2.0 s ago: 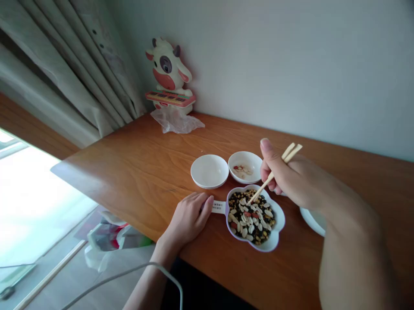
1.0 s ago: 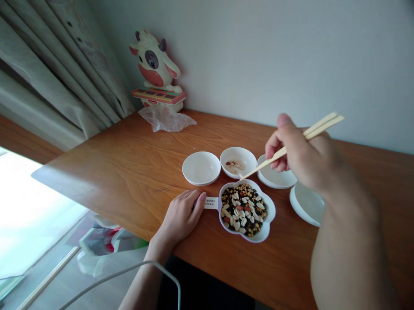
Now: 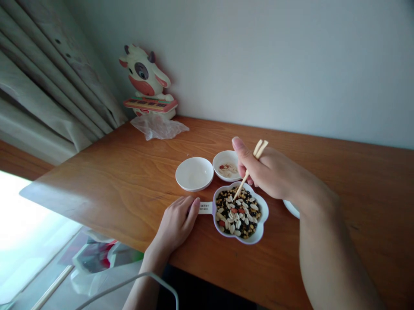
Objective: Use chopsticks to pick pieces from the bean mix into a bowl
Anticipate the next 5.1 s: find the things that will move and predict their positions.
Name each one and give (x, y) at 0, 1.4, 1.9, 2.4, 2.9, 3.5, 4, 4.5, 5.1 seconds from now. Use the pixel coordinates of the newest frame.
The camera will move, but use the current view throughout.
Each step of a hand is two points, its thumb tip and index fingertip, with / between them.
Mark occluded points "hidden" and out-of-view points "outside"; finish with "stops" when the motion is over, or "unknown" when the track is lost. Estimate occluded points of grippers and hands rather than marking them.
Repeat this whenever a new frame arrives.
pair of wooden chopsticks: (250, 170) (252, 165) (295, 140) (297, 140) (259, 166) (243, 176) (243, 175) (254, 166) (277, 147)
right hand: (237, 147)/(249, 180) (239, 140)/(247, 178) (290, 99)/(267, 154) (290, 102)/(271, 155) (245, 146)/(250, 182) (228, 156)/(246, 185) (229, 151)/(243, 181) (241, 141)/(248, 177) (275, 110)/(256, 160)

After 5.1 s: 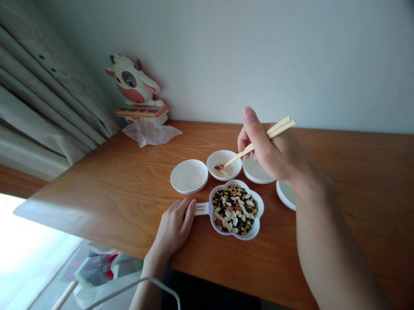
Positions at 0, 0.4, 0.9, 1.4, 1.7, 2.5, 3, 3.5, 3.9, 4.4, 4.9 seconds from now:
pair of wooden chopsticks: (258, 143) (255, 154) (245, 163) (242, 166) (242, 164) (266, 141) (254, 155) (239, 169) (236, 172) (241, 163) (256, 145)
right hand: (250, 108)/(242, 157) (241, 129)/(249, 167) (231, 143)/(247, 175) (228, 146)/(243, 173) (227, 143)/(244, 172) (255, 109)/(249, 155) (239, 131)/(247, 169) (223, 146)/(242, 183) (221, 151)/(235, 182) (225, 141)/(239, 174) (239, 115)/(243, 157)

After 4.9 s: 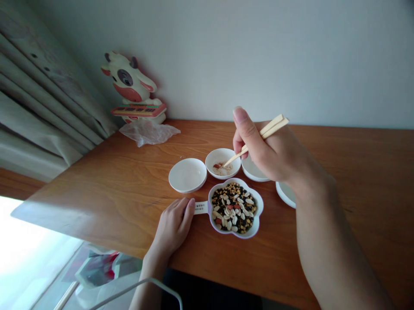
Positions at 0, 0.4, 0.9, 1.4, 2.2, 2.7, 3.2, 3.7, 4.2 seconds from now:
pair of wooden chopsticks: (254, 142) (245, 158) (239, 169) (236, 171) (237, 166) (235, 172) (235, 172) (236, 169) (242, 163)
right hand: (235, 111)/(241, 155) (229, 137)/(243, 172) (223, 146)/(245, 180) (220, 147)/(233, 179) (220, 143)/(243, 177) (217, 150)/(236, 182) (219, 153)/(235, 181) (221, 146)/(235, 176) (224, 141)/(244, 175)

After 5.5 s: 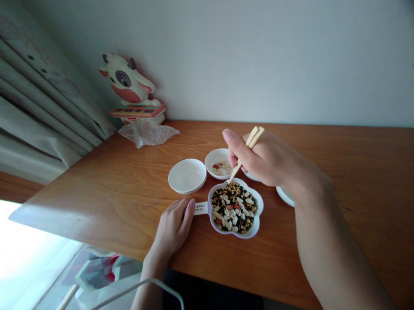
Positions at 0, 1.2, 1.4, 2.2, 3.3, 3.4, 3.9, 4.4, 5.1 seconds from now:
pair of wooden chopsticks: (245, 155) (251, 142) (252, 142) (253, 142) (252, 142) (251, 143) (250, 144) (246, 149) (234, 178)
right hand: (226, 133)/(238, 166) (236, 114)/(238, 154) (235, 114)/(238, 155) (235, 113)/(234, 154) (234, 114)/(235, 154) (235, 114)/(236, 153) (234, 117)/(241, 154) (232, 127)/(236, 165) (218, 160)/(236, 189)

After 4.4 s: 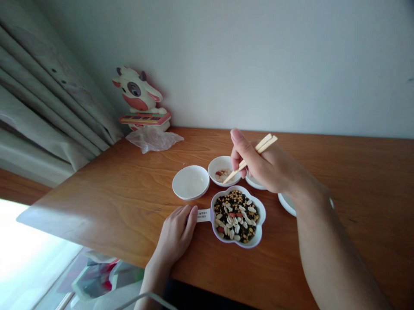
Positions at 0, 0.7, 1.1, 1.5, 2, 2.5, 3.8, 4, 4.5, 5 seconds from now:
pair of wooden chopsticks: (250, 159) (238, 186) (236, 187) (249, 162) (252, 158) (243, 185) (253, 158) (250, 163) (225, 196) (220, 199)
right hand: (237, 140)/(240, 173) (224, 170)/(240, 197) (219, 167)/(236, 195) (237, 140)/(242, 173) (239, 136)/(246, 169) (225, 166)/(245, 198) (239, 134)/(242, 166) (237, 142)/(242, 176) (205, 180)/(223, 212) (203, 188)/(228, 216)

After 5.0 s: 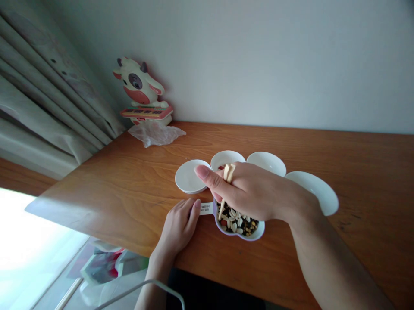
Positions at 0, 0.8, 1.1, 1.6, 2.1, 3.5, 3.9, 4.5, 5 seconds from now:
pair of wooden chopsticks: (225, 191) (226, 187) (228, 185) (227, 189) (224, 188) (225, 185) (224, 185) (224, 184) (230, 176)
right hand: (208, 180)/(233, 208) (203, 171)/(231, 204) (205, 165)/(230, 197) (209, 177)/(234, 205) (200, 173)/(226, 202) (204, 160)/(232, 199) (204, 162)/(232, 196) (202, 164)/(233, 195) (212, 150)/(230, 186)

